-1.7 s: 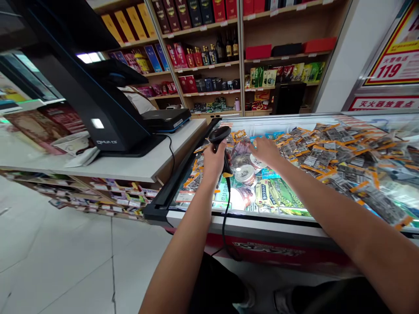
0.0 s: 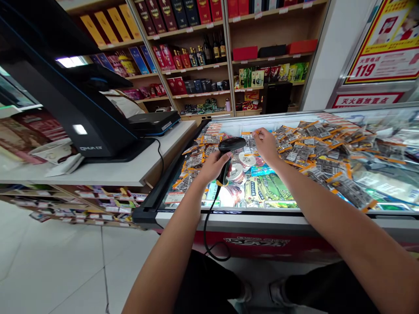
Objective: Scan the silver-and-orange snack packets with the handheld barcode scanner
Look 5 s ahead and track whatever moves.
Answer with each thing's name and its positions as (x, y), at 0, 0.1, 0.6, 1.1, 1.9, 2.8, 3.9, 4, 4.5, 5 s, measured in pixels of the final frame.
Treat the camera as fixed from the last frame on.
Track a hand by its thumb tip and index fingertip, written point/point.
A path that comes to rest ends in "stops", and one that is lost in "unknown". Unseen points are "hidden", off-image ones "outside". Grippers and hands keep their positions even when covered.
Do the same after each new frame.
black handheld barcode scanner: (229, 153) (229, 152) (219, 147) (196, 141) (199, 143) (224, 150) (227, 153) (227, 153) (227, 153) (199, 158)
silver-and-orange snack packet: hidden hidden hidden hidden (218, 141) (248, 143) (250, 144) (250, 143) (253, 144) hidden
left hand: (232, 153)/(230, 162) (231, 152)/(230, 161) (223, 147)/(221, 154) (200, 140)/(202, 146) (205, 143)/(206, 149) (226, 150)/(226, 155) (226, 152)/(230, 158) (226, 152)/(230, 157) (226, 152)/(229, 156) (197, 153)/(205, 159)
right hand: (255, 132)/(253, 137) (256, 133)/(253, 137) (259, 136)/(258, 134) (236, 156)/(241, 146) (215, 138)/(225, 140) (252, 130)/(256, 139) (252, 133)/(256, 140) (253, 133)/(258, 139) (255, 133)/(259, 139) (256, 144)/(260, 138)

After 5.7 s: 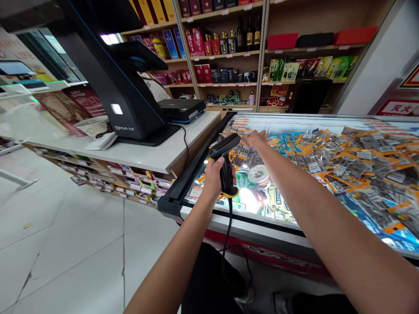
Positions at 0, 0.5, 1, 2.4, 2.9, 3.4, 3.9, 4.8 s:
black handheld barcode scanner: (225, 158) (227, 161) (248, 176) (239, 169) (230, 166) (241, 172) (246, 176) (237, 168)
silver-and-orange snack packet: (244, 136) (255, 133) (275, 134) (283, 149) hidden hidden hidden hidden
silver-and-orange snack packet: hidden hidden hidden hidden (244, 156) (262, 149) (275, 146) (290, 149)
left hand: (223, 157)/(230, 165) (225, 160)/(232, 165) (247, 174)/(251, 184) (234, 166)/(247, 170) (223, 162)/(240, 165) (240, 171)/(248, 174) (247, 173)/(248, 183) (231, 168)/(244, 171)
right hand: (241, 135)/(253, 135) (257, 135)/(262, 135) (275, 140)/(281, 140) (287, 146)/(294, 140) (243, 165)/(243, 154) (258, 163)/(266, 151) (273, 144)/(281, 136) (293, 142)/(308, 128)

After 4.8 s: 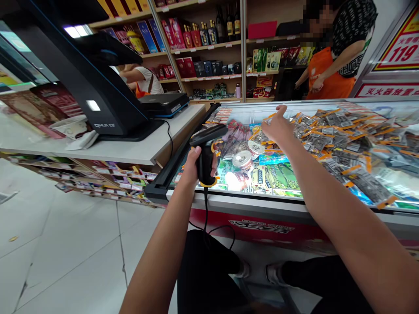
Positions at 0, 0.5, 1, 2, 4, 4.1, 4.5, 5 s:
black handheld barcode scanner: (207, 148) (198, 147) (202, 147) (213, 153) (224, 134) (222, 139) (228, 146) (214, 139)
silver-and-orange snack packet: hidden (216, 153) (231, 147) (255, 129) (278, 161) stops
left hand: (199, 147)/(216, 151) (189, 144)/(207, 148) (195, 147)/(212, 148) (205, 153)/(218, 155) (220, 129)/(229, 136) (218, 130)/(229, 138) (221, 140)/(232, 151) (205, 130)/(223, 139)
right hand: (264, 125)/(277, 111) (212, 163)/(211, 148) (233, 136)/(233, 135) (256, 117)/(257, 119) (252, 119)/(254, 120) (255, 118)/(259, 119) (256, 121)/(261, 121) (261, 120)/(266, 116)

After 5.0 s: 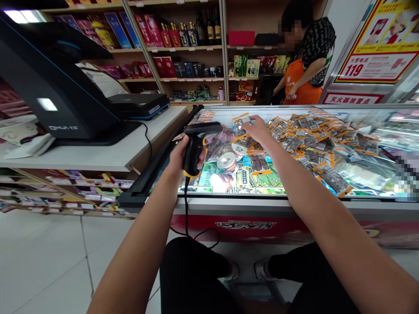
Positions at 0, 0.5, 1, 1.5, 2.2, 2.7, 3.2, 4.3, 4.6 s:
black handheld barcode scanner: (196, 143) (161, 131) (162, 131) (174, 135) (207, 152) (209, 155) (209, 154) (178, 134) (178, 135)
silver-and-orange snack packet: hidden (187, 176) (187, 176) (199, 165) (239, 131) (239, 131) (240, 131) hidden hidden
left hand: (186, 134)/(205, 143) (144, 130)/(173, 132) (141, 126)/(174, 132) (154, 127)/(186, 136) (202, 147)/(213, 154) (202, 150)/(215, 158) (202, 150)/(213, 159) (163, 127)/(188, 137) (161, 127)/(188, 135)
right hand: (242, 124)/(247, 120) (245, 129)/(250, 123) (183, 189)/(191, 170) (205, 153)/(204, 153) (246, 119)/(242, 122) (245, 121)/(241, 123) (245, 120)/(242, 123) (264, 113)/(267, 106) (204, 155)/(199, 147)

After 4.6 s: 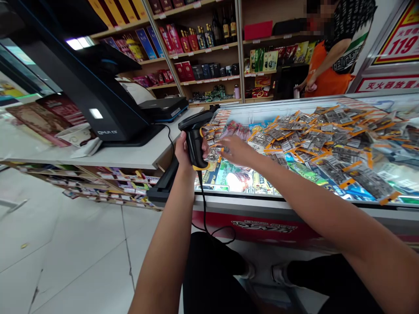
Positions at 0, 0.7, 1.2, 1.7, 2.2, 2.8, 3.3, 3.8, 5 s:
black handheld barcode scanner: (195, 134) (196, 135) (210, 142) (218, 145) (214, 141) (194, 133) (185, 134) (189, 135) (223, 150)
silver-and-orange snack packet: (215, 153) (222, 154) (234, 137) (240, 140) (250, 122) hidden hidden hidden hidden
silver-and-orange snack packet: hidden hidden hidden hidden hidden hidden (213, 142) (222, 141) (248, 125)
left hand: (180, 127)/(204, 134) (182, 127)/(205, 135) (204, 138)/(216, 146) (216, 145)/(222, 153) (209, 140)/(217, 147) (181, 129)/(202, 136) (172, 130)/(194, 135) (175, 130)/(198, 135) (219, 146)/(225, 160)
right hand: (220, 153)/(215, 146) (224, 163)/(230, 151) (238, 135)/(237, 128) (241, 134)/(239, 131) (257, 112)/(258, 107) (295, 103)/(298, 99) (211, 144)/(221, 142) (226, 142)/(225, 133) (255, 115)/(252, 113)

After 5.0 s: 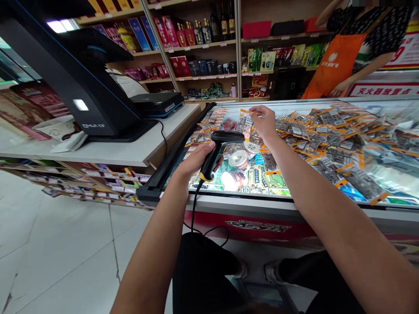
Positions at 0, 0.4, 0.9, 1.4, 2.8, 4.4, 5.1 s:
black handheld barcode scanner: (219, 148) (219, 148) (218, 144) (180, 131) (215, 144) hidden (194, 135)
silver-and-orange snack packet: (245, 124) (245, 124) (297, 109) hidden hidden hidden hidden
silver-and-orange snack packet: hidden hidden hidden (214, 149) (241, 122) hidden hidden
silver-and-orange snack packet: hidden hidden hidden hidden hidden (200, 145) (216, 130)
left hand: (215, 143)/(221, 158) (215, 143)/(221, 156) (213, 140)/(217, 153) (167, 126)/(188, 130) (214, 144)/(214, 155) unknown
right hand: (253, 113)/(250, 112) (253, 114)/(249, 112) (307, 99)/(306, 92) (215, 139)/(217, 138) (243, 110)/(242, 114) (193, 151)/(207, 145) (220, 122)/(223, 126)

